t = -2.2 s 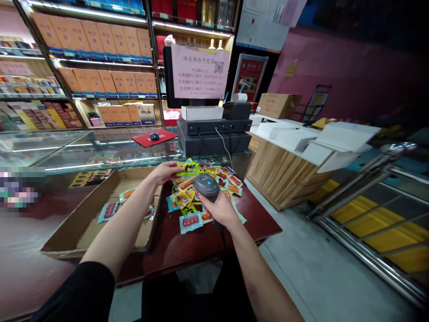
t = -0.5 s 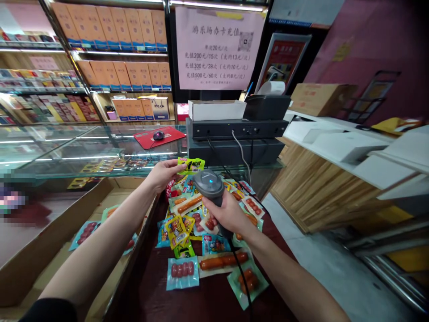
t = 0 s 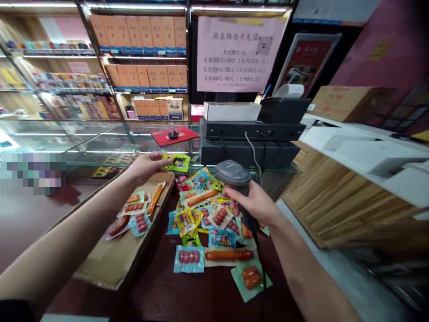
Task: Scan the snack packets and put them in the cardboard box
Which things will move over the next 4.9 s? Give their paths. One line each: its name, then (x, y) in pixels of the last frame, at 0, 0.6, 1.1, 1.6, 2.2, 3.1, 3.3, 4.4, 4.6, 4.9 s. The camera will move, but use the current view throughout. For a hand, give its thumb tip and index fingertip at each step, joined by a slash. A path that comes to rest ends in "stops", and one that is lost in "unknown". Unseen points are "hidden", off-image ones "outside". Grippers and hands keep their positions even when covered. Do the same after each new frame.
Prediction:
gray handheld barcode scanner: (234, 177) (252, 173) (266, 171) (246, 178) (223, 185) (249, 201) (253, 224) (218, 259) (217, 258) (210, 257)
lime green snack packet: (176, 162) (142, 184) (108, 207) stops
small blue snack packet: (200, 181) (200, 181) (203, 179) (203, 158) (201, 161) (119, 183) (99, 212) hidden hidden hidden
light blue mini sausage packet: (189, 259) (189, 259) (189, 259) (189, 259) (189, 259) (189, 259) (189, 259) (204, 201) (199, 201) (203, 210)
left hand: (174, 161)/(173, 159) (174, 174)/(171, 171) (206, 181)/(201, 176) (205, 156)/(201, 154) (204, 158)/(200, 157) (122, 167)/(125, 162) (128, 184)/(132, 175) (209, 209)/(206, 196) (201, 211)/(202, 200) (203, 220)/(206, 209)
right hand: (223, 190)/(228, 190) (242, 185)/(245, 186) (254, 185)/(255, 183) unknown

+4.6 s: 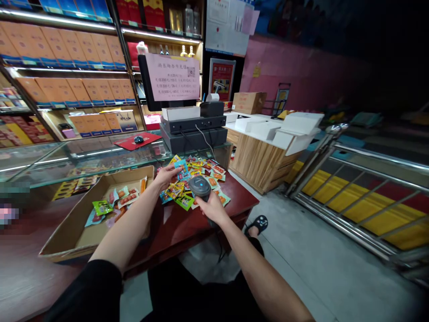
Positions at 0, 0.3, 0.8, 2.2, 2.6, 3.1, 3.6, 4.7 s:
gray handheld barcode scanner: (200, 188) (196, 192) (198, 192) (214, 176) (216, 177) (212, 180) (205, 183) (201, 184)
light blue mini sausage packet: (180, 168) (184, 172) (184, 172) (109, 215) stops
yellow and white mini sausage packet: (196, 179) (196, 179) (196, 179) (196, 179) (196, 179) (196, 178) (182, 165) hidden
left hand: (184, 170)/(182, 167) (187, 173)/(186, 172) (187, 173)/(186, 172) (191, 177)/(190, 174) (201, 185)/(195, 179) (201, 186)/(194, 179) (186, 165)/(183, 165) unknown
right hand: (195, 198)/(194, 195) (191, 200)/(193, 198) (194, 202)/(195, 198) (208, 182)/(209, 179) (210, 183)/(212, 183) (207, 186)/(208, 185) (200, 189)/(201, 187) (197, 191)/(198, 190)

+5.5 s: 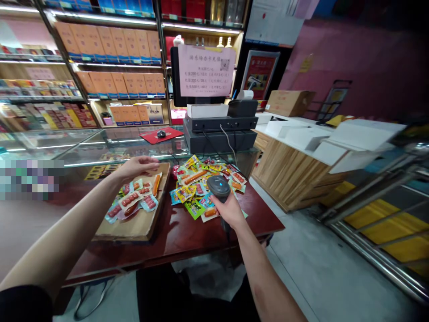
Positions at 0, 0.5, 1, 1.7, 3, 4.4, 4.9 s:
gray handheld barcode scanner: (219, 188) (244, 191) (241, 193) (224, 191) (214, 191) (236, 177) (259, 186)
blue mini sausage packet: hidden (220, 190) (220, 191) (206, 169) (201, 167) (144, 192) (144, 192)
left hand: (160, 166)/(159, 163) (218, 187)/(216, 183) (217, 197)/(220, 191) (205, 171)/(202, 170) (205, 174)/(201, 172) (163, 165)/(163, 162) (222, 194)/(235, 194)
right hand: (212, 195)/(213, 193) (237, 197)/(238, 193) (234, 199)/(234, 199) (218, 198)/(218, 194) (209, 199)/(210, 196) (229, 186)/(232, 184) (251, 194)/(254, 194)

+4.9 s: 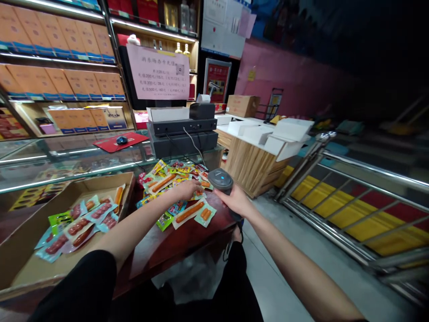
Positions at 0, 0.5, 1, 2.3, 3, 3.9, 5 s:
gray handheld barcode scanner: (221, 182) (214, 185) (217, 188) (180, 188) (180, 186) hidden (196, 187)
green and yellow snack packet: hidden hidden (200, 189) (169, 172) (161, 168) hidden hidden
yellow mini sausage packet: hidden hidden hidden hidden hidden (180, 185) (163, 173)
left hand: (192, 195)/(204, 193) (189, 193)/(195, 187) (195, 192)/(201, 188) (166, 175)/(161, 171) (159, 170)/(153, 167) (168, 181)/(164, 177) (170, 175)/(166, 173)
right hand: (214, 191)/(217, 190) (210, 194)/(210, 188) (212, 197)/(212, 191) (176, 197)/(176, 192) (176, 197)/(176, 192) unknown

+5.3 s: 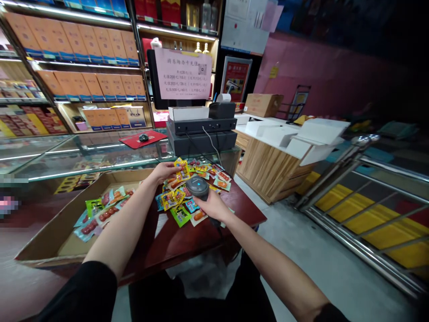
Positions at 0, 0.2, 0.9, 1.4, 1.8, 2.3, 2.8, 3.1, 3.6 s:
gray handheld barcode scanner: (198, 188) (196, 188) (200, 185) (196, 184) (221, 183) (234, 184) (222, 185) (211, 184) (212, 181)
yellow mini sausage packet: (181, 167) (180, 168) (172, 164) (123, 204) stops
long yellow sausage packet: hidden hidden hidden hidden hidden (210, 188) (191, 188) (193, 184) (195, 181)
left hand: (184, 169)/(181, 167) (184, 169)/(180, 167) (176, 165)/(172, 163) (127, 170)/(126, 169) (190, 176)/(187, 174) (206, 199)/(206, 192) (199, 181)/(194, 181) (198, 179)/(194, 177) (199, 177)/(197, 173)
right hand: (193, 198)/(193, 191) (192, 199)/(192, 192) (194, 195)/(195, 190) (191, 193)/(195, 195) (215, 191)/(216, 190) (229, 192)/(230, 191) (217, 195)/(218, 191) (207, 193)/(207, 190) (207, 191)/(208, 190)

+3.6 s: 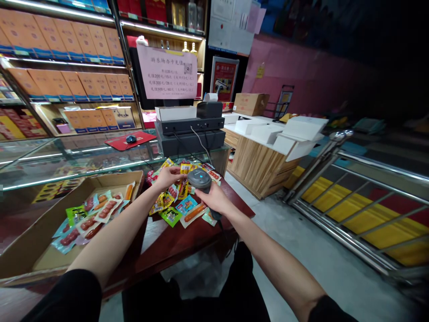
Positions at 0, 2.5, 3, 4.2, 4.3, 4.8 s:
gray handheld barcode scanner: (200, 181) (220, 180) (197, 183) (194, 185) (194, 184) (187, 188)
long yellow sausage packet: (184, 181) (95, 206) stops
small green snack packet: hidden hidden (176, 173) (176, 170) (165, 168) hidden
right hand: (195, 190)/(196, 190) (214, 188)/(215, 189) (192, 193)/(191, 187) (188, 195)/(191, 193) (187, 194)/(191, 195) (179, 198)/(183, 199)

